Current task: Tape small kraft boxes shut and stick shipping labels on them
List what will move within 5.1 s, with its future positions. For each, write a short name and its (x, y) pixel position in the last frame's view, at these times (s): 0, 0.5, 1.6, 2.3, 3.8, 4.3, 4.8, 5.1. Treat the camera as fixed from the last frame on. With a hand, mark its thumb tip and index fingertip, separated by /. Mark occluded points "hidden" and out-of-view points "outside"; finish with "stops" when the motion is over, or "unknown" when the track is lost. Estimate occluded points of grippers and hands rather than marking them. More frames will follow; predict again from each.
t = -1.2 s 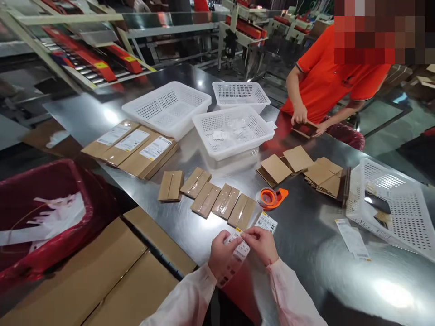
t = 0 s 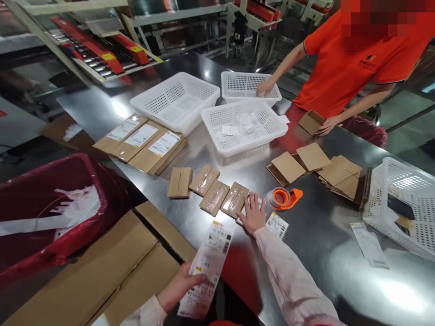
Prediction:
strip of shipping labels: (206, 270) (214, 251) (221, 232) (198, 235) (192, 232) (179, 224) (190, 221) (191, 212)
left hand: (209, 278)/(210, 274) (223, 232)/(223, 232) (224, 228)/(226, 229) (201, 234)/(205, 229) (188, 239)/(194, 237) (177, 225)/(185, 224) (197, 199)/(195, 207) (198, 195)/(201, 197)

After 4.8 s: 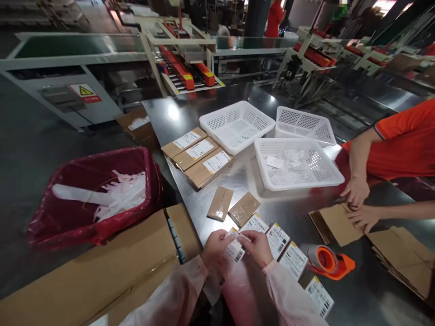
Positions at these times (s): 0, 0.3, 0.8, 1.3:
strip of shipping labels: (228, 258) (227, 245) (229, 231) (190, 248)
left hand: (238, 235)/(232, 241) (240, 230)/(238, 230) (235, 221)/(233, 226) (192, 252)/(196, 250)
right hand: (238, 234)/(237, 234) (249, 208)/(249, 211) (252, 198)/(255, 197) (228, 210)/(233, 196)

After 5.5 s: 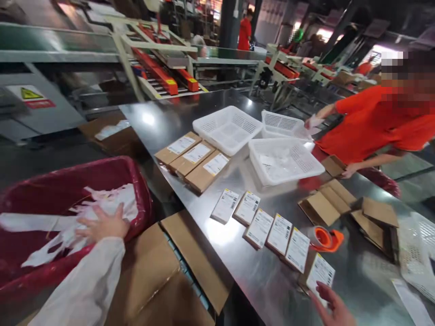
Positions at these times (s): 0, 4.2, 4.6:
orange tape dispenser: (328, 239) (261, 297) outside
small plain kraft box: hidden (290, 233) (280, 301)
left hand: (130, 207)/(113, 202) (240, 298)/(235, 280) (278, 317)/(266, 282)
right hand: (312, 292)/(314, 284) (294, 253)/(294, 235) (283, 322)/(281, 290)

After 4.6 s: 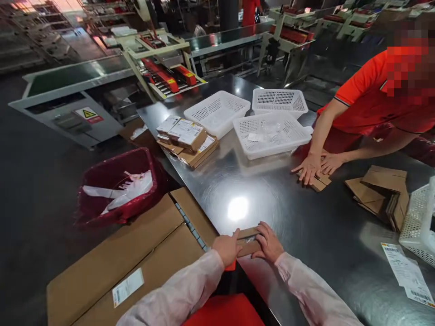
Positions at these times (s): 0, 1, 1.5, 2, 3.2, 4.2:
orange tape dispenser: (230, 264) (218, 262) (211, 262) (225, 254) (231, 251) (210, 261)
small plain kraft box: (248, 242) (242, 242) (241, 239) (243, 237) (255, 236) (242, 247)
right hand: (251, 257)/(253, 237) (256, 229)/(254, 225) (256, 227)/(254, 224) (253, 229)/(251, 223) (254, 222)/(255, 220) (238, 261)/(232, 231)

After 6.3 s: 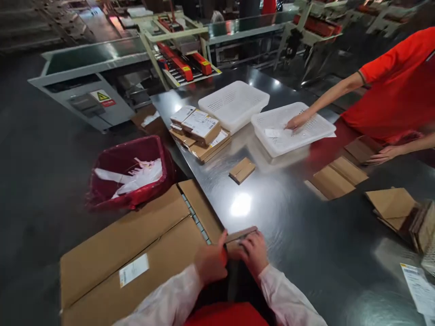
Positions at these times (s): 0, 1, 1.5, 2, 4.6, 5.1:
orange tape dispenser: (223, 254) (219, 263) (204, 280) (239, 248) hidden hidden
small plain kraft box: (239, 243) (241, 241) (237, 241) (261, 230) (257, 186) (256, 185)
small plain kraft box: hidden (328, 184) (328, 184) (328, 184) (328, 184) (307, 222)
small kraft box with open flaps: hidden (346, 172) (346, 172) (346, 172) (346, 172) (326, 196)
left hand: (218, 273)/(225, 235) (210, 281)/(222, 261) (194, 302)/(208, 275) (230, 270)/(241, 243) unknown
right hand: (237, 251)/(238, 244) (242, 235)/(242, 227) (233, 242)/(240, 229) (265, 231)/(264, 222) (268, 185)/(275, 183) (315, 198)/(320, 195)

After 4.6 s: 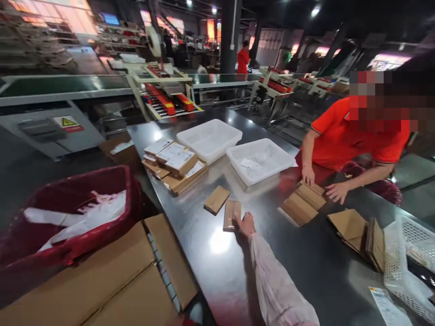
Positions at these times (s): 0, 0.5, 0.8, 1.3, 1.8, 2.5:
small plain kraft box: (296, 210) (282, 252) (277, 277) (228, 317) (216, 295) (214, 289)
small kraft box with open flaps: (309, 197) (295, 221) (289, 234) stops
right hand: (243, 214)/(250, 211) (286, 224)/(291, 221) (280, 248)/(282, 259) (227, 295)/(222, 294) (232, 272)/(231, 264) (230, 264)/(228, 261)

